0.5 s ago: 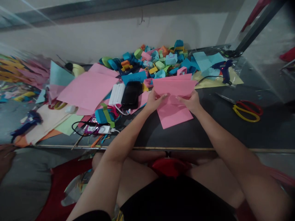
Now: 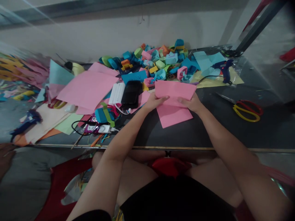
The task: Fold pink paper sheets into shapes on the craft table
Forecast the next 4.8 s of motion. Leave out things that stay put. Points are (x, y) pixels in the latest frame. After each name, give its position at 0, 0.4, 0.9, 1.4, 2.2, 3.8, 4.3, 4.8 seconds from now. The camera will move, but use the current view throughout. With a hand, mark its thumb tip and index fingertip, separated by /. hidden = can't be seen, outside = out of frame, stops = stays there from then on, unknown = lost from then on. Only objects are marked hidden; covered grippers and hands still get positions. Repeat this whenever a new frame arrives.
pink paper sheet: (175, 93) (172, 93) (173, 94) (174, 92) (172, 86) (171, 54) stops
stack of pink paper: (174, 115) (174, 115) (174, 115) (174, 115) (174, 115) (163, 108) (170, 109) (175, 110)
left hand: (169, 96)/(166, 96) (171, 98)/(166, 95) (168, 97)/(165, 93) (169, 97)/(165, 95) (165, 91)/(162, 96) (171, 103)/(171, 103) (170, 113)/(175, 103) (167, 101)/(165, 92)
right hand: (176, 99)/(177, 94) (174, 100)/(176, 97) (175, 99)/(177, 98) (176, 98)/(177, 97) (179, 91)/(182, 95) (185, 65)/(181, 72) (182, 96)/(183, 95) (181, 98)/(181, 92)

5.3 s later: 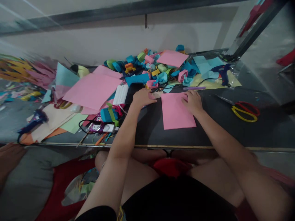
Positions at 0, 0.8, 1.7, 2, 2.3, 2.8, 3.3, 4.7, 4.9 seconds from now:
blue paper strip: (146, 101) (148, 95) (177, 96) (180, 95) (177, 96) (176, 94) (178, 98) (141, 85) (141, 89)
small pink paper strip: (148, 100) (149, 87) (168, 97) (172, 91) (165, 89) (156, 88) (159, 96) (162, 98) (163, 97)
left hand: (155, 101)/(151, 92) (152, 86)/(143, 88) (173, 106)/(177, 105) (167, 99)/(173, 99) (162, 93)/(166, 93) (153, 90)/(157, 85) (155, 97)/(159, 95) (148, 91)/(150, 92) (153, 96)/(154, 93)
right hand: (183, 99)/(183, 94) (182, 99)/(182, 95) (176, 98)/(174, 97) (179, 94)/(179, 95) (179, 93)/(179, 95) (186, 92)/(183, 90) (184, 95)/(183, 94) (172, 107)/(167, 98) (171, 108)/(166, 102)

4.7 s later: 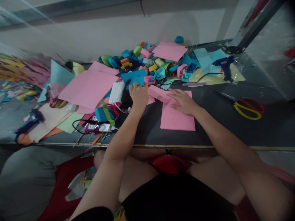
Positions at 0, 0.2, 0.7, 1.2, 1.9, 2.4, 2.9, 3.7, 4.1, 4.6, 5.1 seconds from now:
pink paper sheet: (170, 51) (170, 51) (170, 51) (170, 51) (170, 51) (170, 51) (170, 51) (144, 57) (144, 58) (132, 36) (174, 93)
stack of pink paper: (177, 113) (178, 112) (180, 112) (182, 111) (181, 110) (180, 110) (179, 107) (178, 107) (178, 109) (179, 109) (182, 117)
blue paper strip: (137, 82) (138, 85) (98, 83) stops
small pink paper strip: (159, 95) (161, 94) (168, 94) (155, 95) (154, 95) (154, 95) (145, 101) stops
left hand: (145, 88)/(147, 89) (150, 93)/(152, 90) (166, 101)/(166, 91) (170, 104)/(173, 95) (169, 104)/(174, 96) (169, 104)/(173, 95) (164, 94)/(164, 86) (150, 75)/(142, 67) (153, 60)/(139, 59) (127, 38)/(123, 35) (170, 93)/(170, 92)
right hand: (170, 104)/(166, 95) (169, 105)/(164, 99) (178, 98)/(179, 99) (186, 96)/(190, 94) (183, 95)/(191, 86) (183, 95)/(186, 94) (183, 93)/(183, 92) (181, 93)/(182, 94) (181, 94)/(184, 97) (182, 95)/(184, 83) (177, 99)/(178, 92)

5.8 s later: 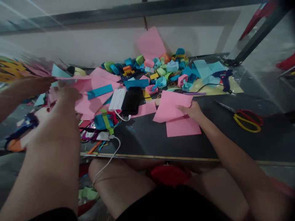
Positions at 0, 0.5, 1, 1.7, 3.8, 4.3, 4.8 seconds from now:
pink paper sheet: (172, 107) (171, 107) (172, 106) (178, 111) (175, 100) (182, 101) (185, 100)
pink paper sheet: (56, 75) (60, 70) (97, 81) (184, 109) (174, 93) (191, 99) (193, 106)
pink paper sheet: (151, 44) (151, 44) (151, 44) (151, 44) (153, 42) (167, 67) (180, 99)
right hand: (176, 107)/(180, 104) (175, 108)/(179, 104) (176, 105)/(179, 102) (178, 108)/(180, 106) (179, 105)/(179, 108) (180, 102)/(181, 102) (183, 101)/(185, 103)

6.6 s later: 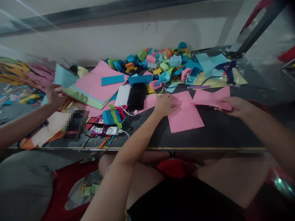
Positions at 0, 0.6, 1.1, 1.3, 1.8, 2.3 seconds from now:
pink paper sheet: hidden hidden (198, 110) (194, 109) (196, 105) (194, 103)
stack of pink paper: (184, 113) (178, 112) (178, 116) stops
left hand: (176, 105)/(172, 100) (173, 105)/(180, 102) (176, 107)/(188, 104) (174, 105)/(183, 100) (174, 104)/(181, 97) (175, 104)/(181, 97)

